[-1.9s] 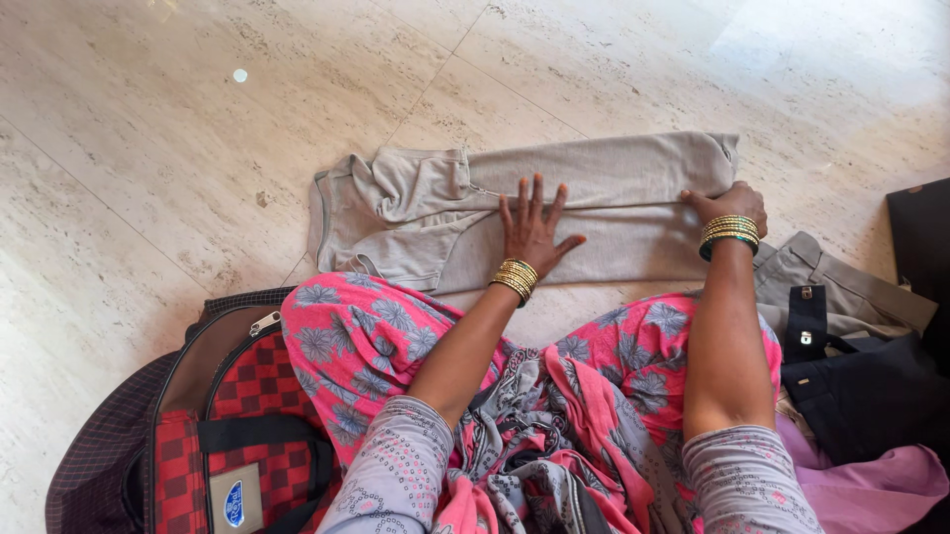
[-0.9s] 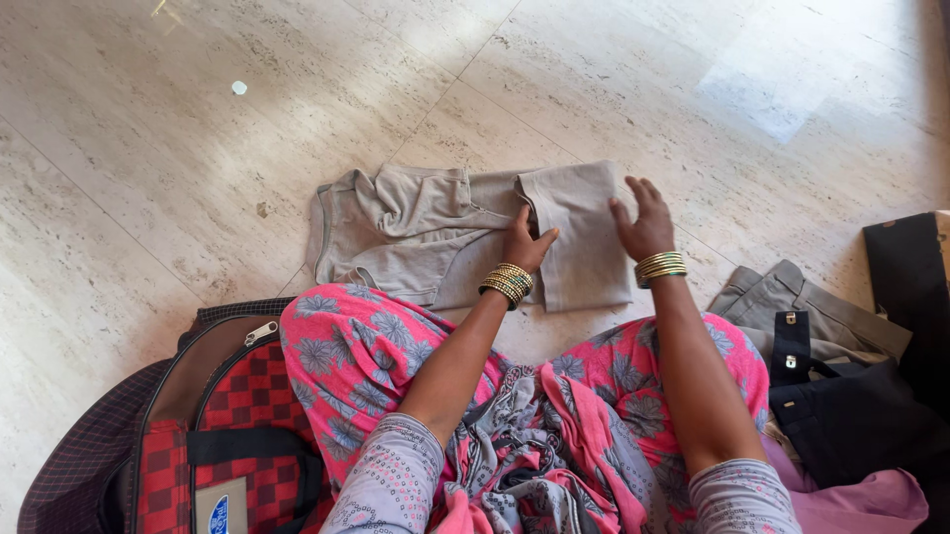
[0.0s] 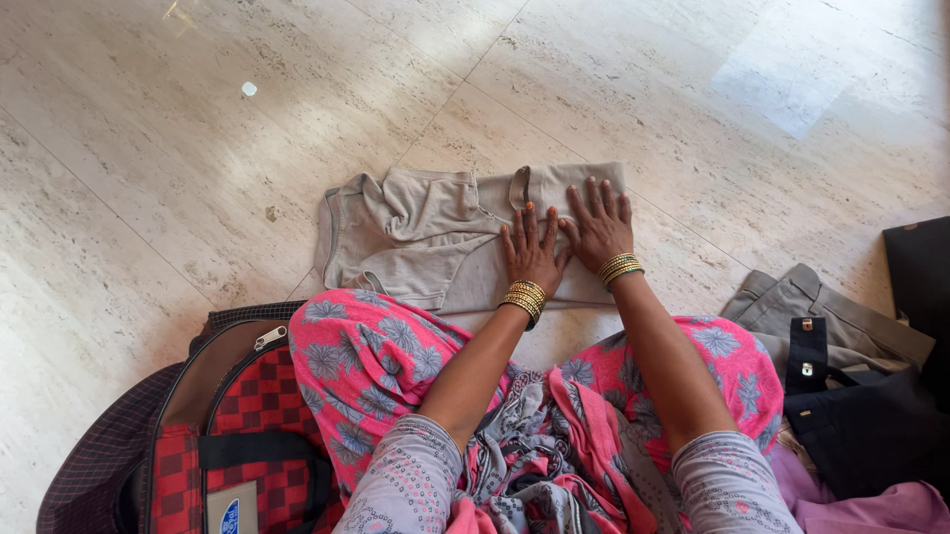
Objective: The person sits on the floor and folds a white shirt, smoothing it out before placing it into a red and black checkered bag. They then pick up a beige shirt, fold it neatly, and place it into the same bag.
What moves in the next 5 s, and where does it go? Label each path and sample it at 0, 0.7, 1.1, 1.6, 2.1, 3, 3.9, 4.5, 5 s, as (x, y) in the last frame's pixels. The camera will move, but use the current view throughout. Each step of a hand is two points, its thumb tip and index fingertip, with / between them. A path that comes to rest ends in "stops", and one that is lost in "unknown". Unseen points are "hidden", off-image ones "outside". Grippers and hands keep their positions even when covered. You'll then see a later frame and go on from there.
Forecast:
left hand: (574, 248)/(553, 204) (551, 256)/(537, 216) (572, 269)/(547, 220) (571, 253)/(549, 210) (570, 254)/(546, 213) (509, 214)/(498, 204) (515, 260)/(493, 224) (546, 267)/(514, 224) (566, 285)/(523, 237)
right hand: (562, 220)/(574, 185) (574, 203)/(591, 167) (561, 207)/(583, 170) (557, 213)/(578, 174) (581, 231)/(622, 214) (579, 217)/(588, 188) (582, 207)/(597, 175) (537, 233)/(552, 196) (532, 226)/(553, 185)

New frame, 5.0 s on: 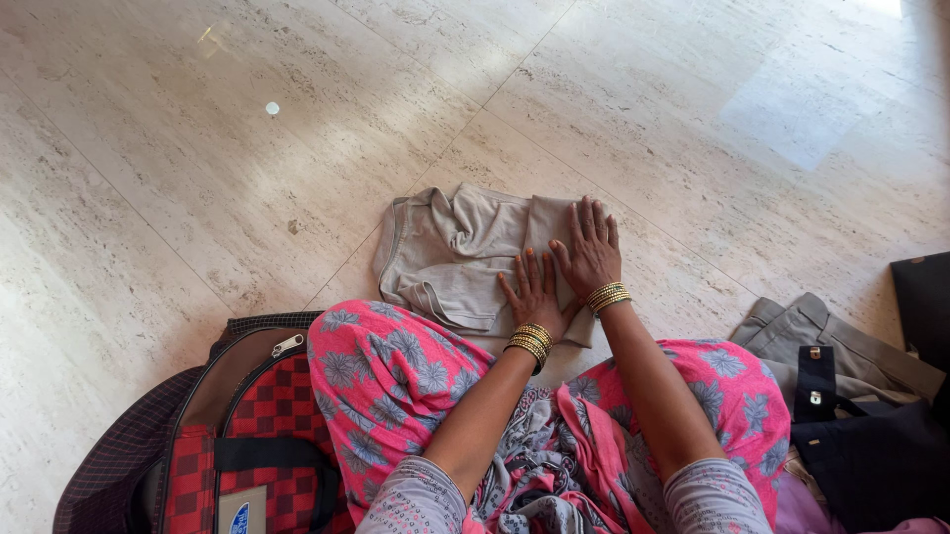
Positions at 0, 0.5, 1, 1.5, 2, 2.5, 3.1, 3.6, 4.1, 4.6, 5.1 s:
beige polo shirt: (496, 261) (498, 257) (495, 259) (547, 268) (547, 263) (554, 265) (561, 284) (550, 282) (541, 281) (563, 271) (555, 286)
left hand: (585, 298)/(543, 250) (561, 278)/(527, 244) (570, 282)/(539, 245) (582, 263)/(614, 269) (562, 284)/(546, 255) (564, 296)/(547, 253) (555, 265)/(565, 272) (559, 277)/(558, 264) (528, 292)/(496, 270) (525, 266)/(524, 235) (525, 279)/(511, 251)
right hand: (553, 239)/(574, 201) (559, 248)/(577, 212) (577, 251)/(617, 239) (598, 258)/(626, 232) (562, 253)/(579, 219) (593, 241)/(627, 220) (591, 263)/(602, 239) (576, 271)/(582, 236) (546, 279)/(547, 243) (604, 259)/(615, 241) (597, 273)/(604, 260)

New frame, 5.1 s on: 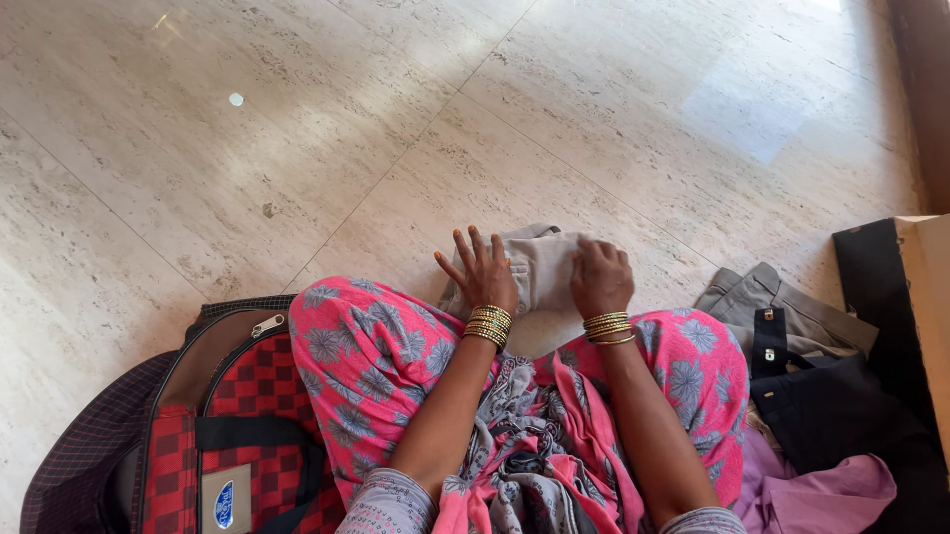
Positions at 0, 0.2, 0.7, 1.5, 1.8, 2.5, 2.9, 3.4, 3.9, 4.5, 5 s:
beige polo shirt: (534, 270) (528, 270) (527, 271) (512, 272) (519, 274) (524, 275) (531, 284) (545, 252) stops
left hand: (505, 263)/(491, 236) (509, 267)/(490, 240) (497, 255)/(472, 232) (572, 276)/(577, 258) (654, 484)/(706, 470) (482, 246)/(432, 220) (499, 274)/(471, 255) (488, 265)/(492, 259) (533, 264)/(517, 224) (527, 254)/(504, 217) (546, 269)/(531, 228)
right hand: (574, 256)/(581, 244) (528, 275)/(539, 241) (545, 251)/(563, 224) (547, 258)/(568, 229) (547, 257)/(570, 234) (551, 259)/(600, 230) (564, 269)/(575, 252) (611, 267)/(604, 260) (536, 259)/(551, 221) (571, 240)/(612, 214) (545, 240)/(568, 206)

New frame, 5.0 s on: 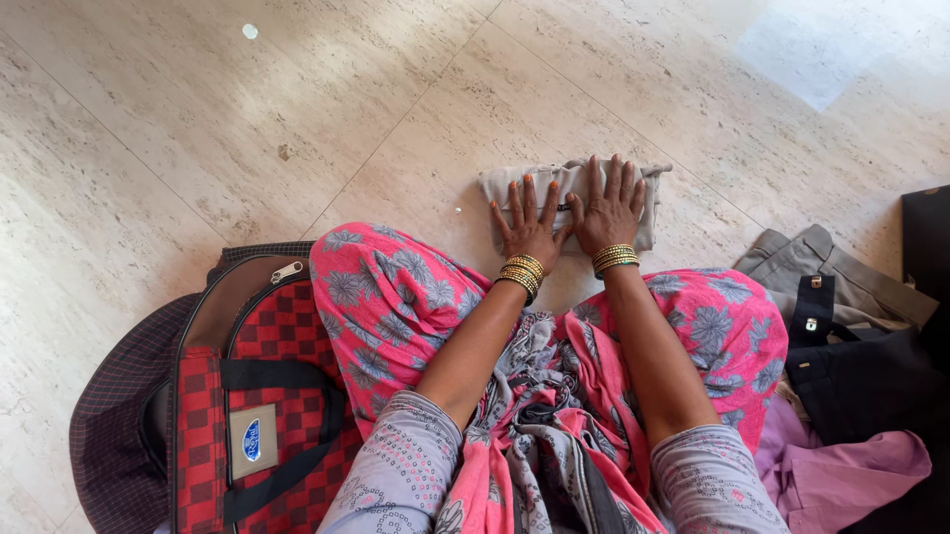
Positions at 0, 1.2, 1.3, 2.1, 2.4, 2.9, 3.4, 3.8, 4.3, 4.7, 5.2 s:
beige polo shirt: (570, 208) (554, 201) (556, 202) (564, 222) (567, 222) (564, 225) (561, 221) (584, 184) (569, 213) (563, 210) (571, 229)
left hand: (568, 227)/(554, 183) (557, 246)/(564, 205) (553, 248)/(567, 209) (550, 217)/(536, 181) (535, 204)/(507, 173) (544, 213)/(521, 180) (517, 213)/(474, 207) (519, 197)/(518, 183) (552, 203)/(530, 166) (557, 210)/(518, 162) (545, 222)/(497, 219)
right hand: (569, 196)/(596, 159) (558, 206)/(569, 175) (564, 201)/(573, 179) (558, 210)/(583, 175) (574, 207)/(599, 176) (557, 214)/(580, 178) (604, 206)/(647, 191) (637, 208)/(655, 169) (613, 191)/(630, 160) (571, 203)/(603, 165) (608, 216)/(624, 217)

